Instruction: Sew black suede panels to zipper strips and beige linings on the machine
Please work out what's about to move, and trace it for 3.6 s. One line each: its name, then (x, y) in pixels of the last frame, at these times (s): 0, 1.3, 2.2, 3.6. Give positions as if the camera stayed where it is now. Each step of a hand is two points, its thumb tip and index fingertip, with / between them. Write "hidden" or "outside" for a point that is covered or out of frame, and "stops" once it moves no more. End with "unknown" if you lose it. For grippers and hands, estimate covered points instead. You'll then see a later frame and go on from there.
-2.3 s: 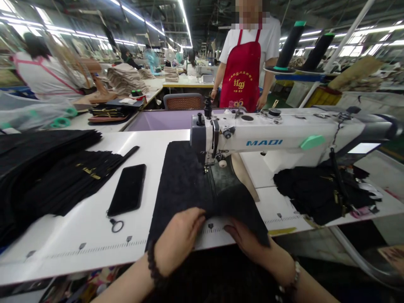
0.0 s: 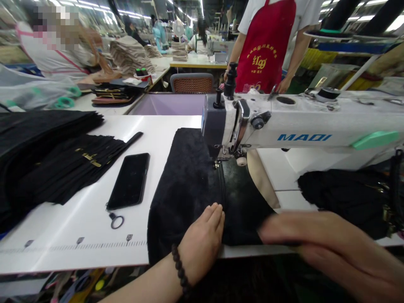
black suede panel with zipper and beige lining: (208, 192) (203, 189) (202, 171) (202, 164)
left hand: (217, 228)/(226, 214) (219, 217)/(222, 206) (214, 191)/(221, 184) (215, 180)/(221, 178)

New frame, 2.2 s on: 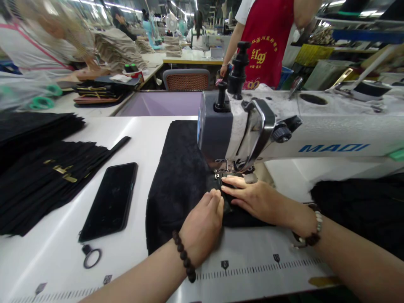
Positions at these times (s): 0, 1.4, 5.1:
black suede panel with zipper and beige lining: (201, 183) (201, 175) (252, 187)
left hand: (216, 209)/(223, 198) (216, 194)/(223, 191) (218, 199)/(224, 198)
right hand: (234, 199)/(221, 190) (233, 183)/(221, 179) unknown

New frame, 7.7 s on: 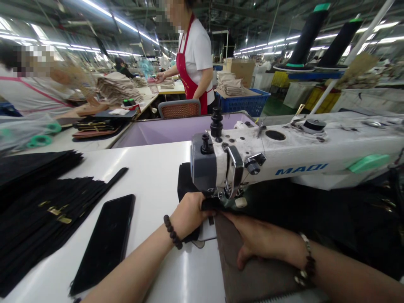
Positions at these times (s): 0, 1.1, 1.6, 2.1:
black suede panel with zipper and beige lining: (247, 210) (248, 195) (250, 207) (250, 216)

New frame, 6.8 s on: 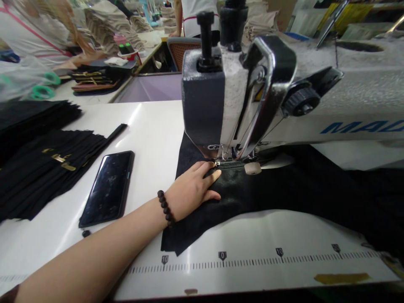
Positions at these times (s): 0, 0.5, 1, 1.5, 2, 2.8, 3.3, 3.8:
black suede panel with zipper and beige lining: (249, 185) (249, 186) (246, 184) (243, 174) (240, 175) (240, 176) (236, 187) (233, 191)
left hand: (221, 197)/(220, 172) (222, 197)/(221, 171) (217, 220)/(222, 203) (203, 173)/(217, 169) (202, 169)/(217, 164) (211, 171)/(220, 166) (215, 188)/(218, 184) (221, 203)/(222, 177)

